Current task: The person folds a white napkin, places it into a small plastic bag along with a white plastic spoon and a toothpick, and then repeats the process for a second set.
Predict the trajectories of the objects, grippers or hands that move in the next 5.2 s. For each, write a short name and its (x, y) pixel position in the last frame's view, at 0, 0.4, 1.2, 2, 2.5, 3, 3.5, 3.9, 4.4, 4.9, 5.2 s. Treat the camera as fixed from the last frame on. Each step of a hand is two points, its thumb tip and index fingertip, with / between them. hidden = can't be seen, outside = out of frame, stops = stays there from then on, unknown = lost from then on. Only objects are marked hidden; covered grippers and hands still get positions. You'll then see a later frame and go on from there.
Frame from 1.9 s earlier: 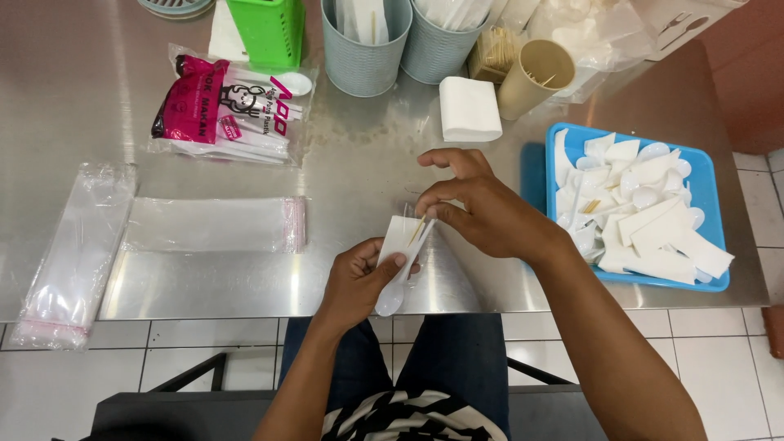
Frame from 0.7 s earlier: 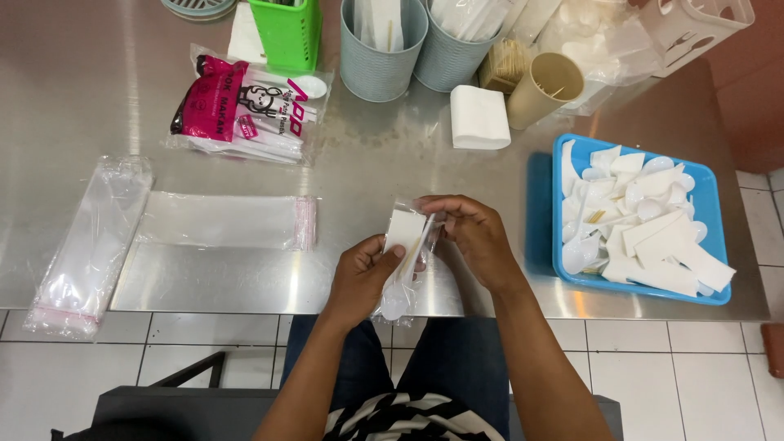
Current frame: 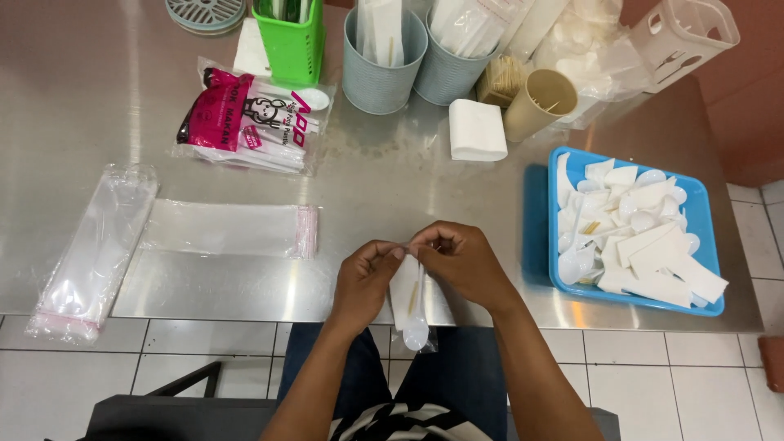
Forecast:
clear bag packed with napkin, spoon and toothpick: (410, 298) (412, 301) (398, 4) (391, 36) stops
left hand: (398, 247)/(409, 247) (407, 257)/(416, 253) (401, 267)/(383, 281) (405, 266)/(386, 275) (407, 267)/(380, 282) (409, 270)/(386, 285) (410, 273)/(391, 283) (409, 273)/(387, 289) (408, 267)/(402, 269) stops
right hand: (414, 251)/(407, 245) (419, 258)/(413, 255) outside (444, 27)/outside (470, 307)/(457, 297) (603, 300)/(602, 285) (619, 315)/(614, 300) (620, 320)/(616, 305) (531, 308)/(525, 296) (641, 275)/(673, 265) (636, 267)/(645, 265)

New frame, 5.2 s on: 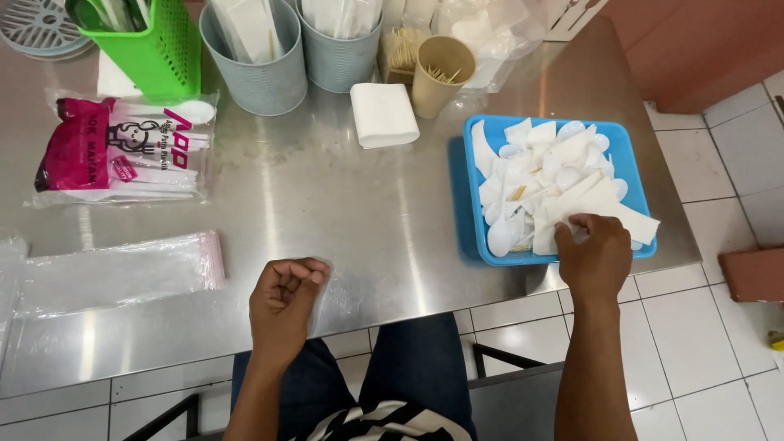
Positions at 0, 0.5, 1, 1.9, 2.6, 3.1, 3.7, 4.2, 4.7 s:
white paper napkin: (578, 229) (553, 232) (377, 330) (360, 291) (353, 278) (369, 288) (380, 290) (367, 266) (362, 241)
left hand: (318, 276)/(309, 278) (320, 280)/(311, 278) (382, 358)/(381, 327) (329, 277)/(339, 281) (326, 270)/(336, 275) (356, 286)/(352, 276) (371, 313)/(357, 272) (311, 274)/(303, 236) (295, 234)/(280, 209)
right hand: (562, 225)/(571, 221) (562, 245)/(564, 238) (394, 321)/(399, 330) (407, 267)/(403, 254) (365, 313)/(370, 310) (377, 304)/(373, 306) (392, 293)/(389, 306) (421, 243)/(420, 256) (421, 212)/(425, 185)

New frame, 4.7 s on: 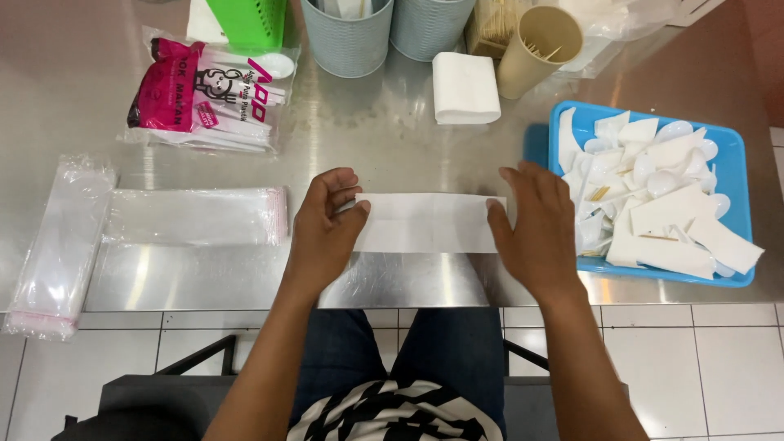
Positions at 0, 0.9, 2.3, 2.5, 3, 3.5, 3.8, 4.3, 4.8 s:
white paper napkin: (430, 223) (429, 234) (421, 226) (420, 227) (420, 228) (422, 226) (422, 225) (420, 229) (445, 231)
left hand: (364, 206)/(351, 178) (365, 245)/(337, 195) (337, 226)/(314, 190) (329, 228)/(311, 194) (343, 243)/(330, 217) (359, 235)/(354, 232) (360, 232)/(357, 224) (372, 238)/(351, 207) (424, 247)/(418, 204)
right hand: (496, 202)/(504, 173) (408, 269)/(445, 222) (393, 260)/(434, 209) (391, 260)/(433, 209) (391, 262)/(430, 212) (395, 261)/(432, 212) (397, 262)/(432, 213) (413, 262)/(441, 218) (515, 273)/(522, 236)

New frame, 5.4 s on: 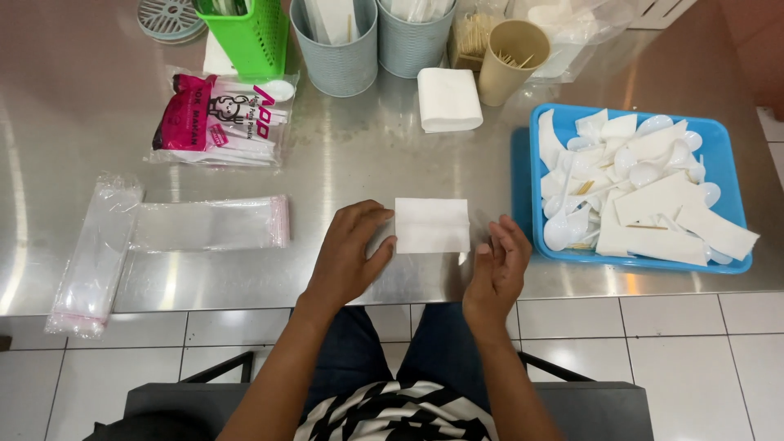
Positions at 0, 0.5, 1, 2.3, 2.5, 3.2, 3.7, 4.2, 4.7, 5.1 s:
left hand: (393, 240)/(393, 214) (398, 237)/(401, 216) (394, 230)/(398, 225) (394, 226)/(391, 211) (394, 232)/(398, 199) (413, 258)/(407, 217) (414, 258)/(403, 217) (414, 261)/(397, 217) (408, 279)/(399, 223) (414, 277)/(402, 221)
right hand: (487, 246)/(495, 226) (460, 234)/(459, 212) (462, 229)/(455, 222) (459, 226)/(467, 201) (461, 228)/(476, 195) (384, 274)/(422, 218) (414, 266)/(456, 218) (418, 261)/(462, 217) (349, 281)/(388, 212) (351, 263)/(392, 206)

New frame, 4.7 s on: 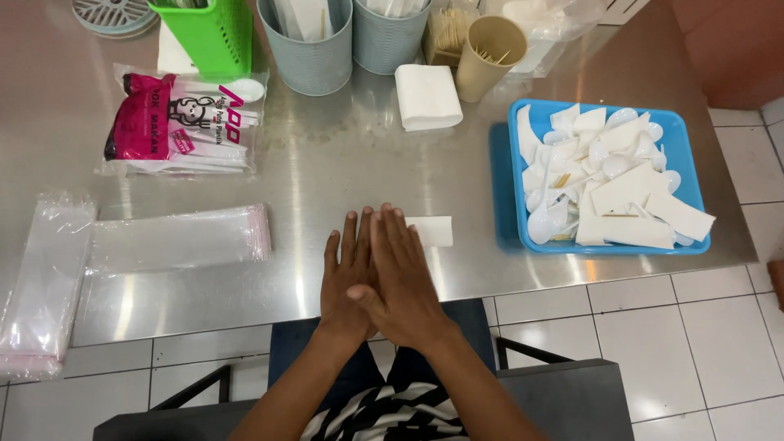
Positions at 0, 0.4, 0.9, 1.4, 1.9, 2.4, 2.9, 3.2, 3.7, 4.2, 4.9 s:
small clear plastic bag: hidden hidden hidden hidden (179, 237) (187, 239) (187, 241) (266, 232) (340, 249) (361, 283) (357, 273)
left hand: (396, 281)/(384, 225) (403, 279)/(387, 223) (402, 267)/(380, 220) (396, 267)/(375, 220) (231, 264)/(237, 246) (210, 258)/(211, 249) (189, 258)/(185, 252) (278, 270)/(272, 266) (364, 296)/(367, 298) (320, 275)/(340, 271) (336, 266)/(343, 265)
right hand: (341, 291)/(375, 216) (341, 271)/(378, 209) (393, 263)/(425, 212) (411, 259)/(449, 214) (419, 260)/(450, 216) (427, 260)/(452, 218) (458, 261)/(461, 229) (450, 262)/(441, 241) (386, 272)/(379, 257) (399, 284)/(391, 284) (406, 274)/(397, 271)

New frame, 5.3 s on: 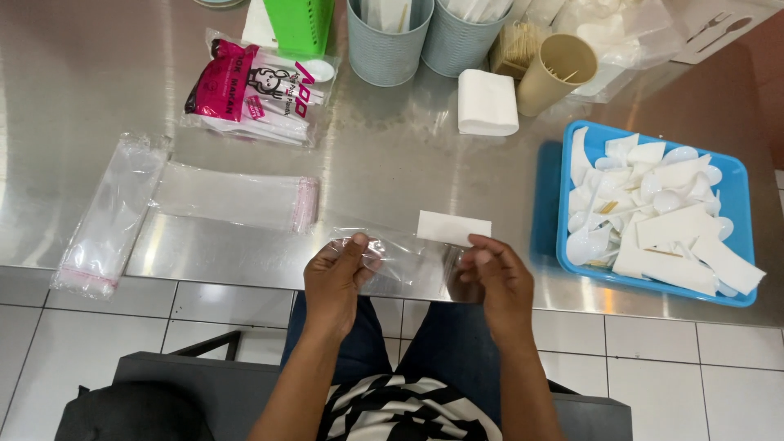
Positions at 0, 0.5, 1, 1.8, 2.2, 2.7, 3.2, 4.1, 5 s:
white paper napkin: (454, 229) (455, 228) (460, 229) (507, 255) (455, 258) (413, 248) (393, 244) (379, 242) (373, 242)
right hand: (481, 250)/(472, 238) (473, 235)/(482, 219) (479, 233)/(488, 225) (531, 265)/(539, 260) (481, 268)/(486, 258) (435, 253)/(441, 243) (418, 249)/(417, 241) (409, 248)/(408, 237) (623, 230)/(624, 225)

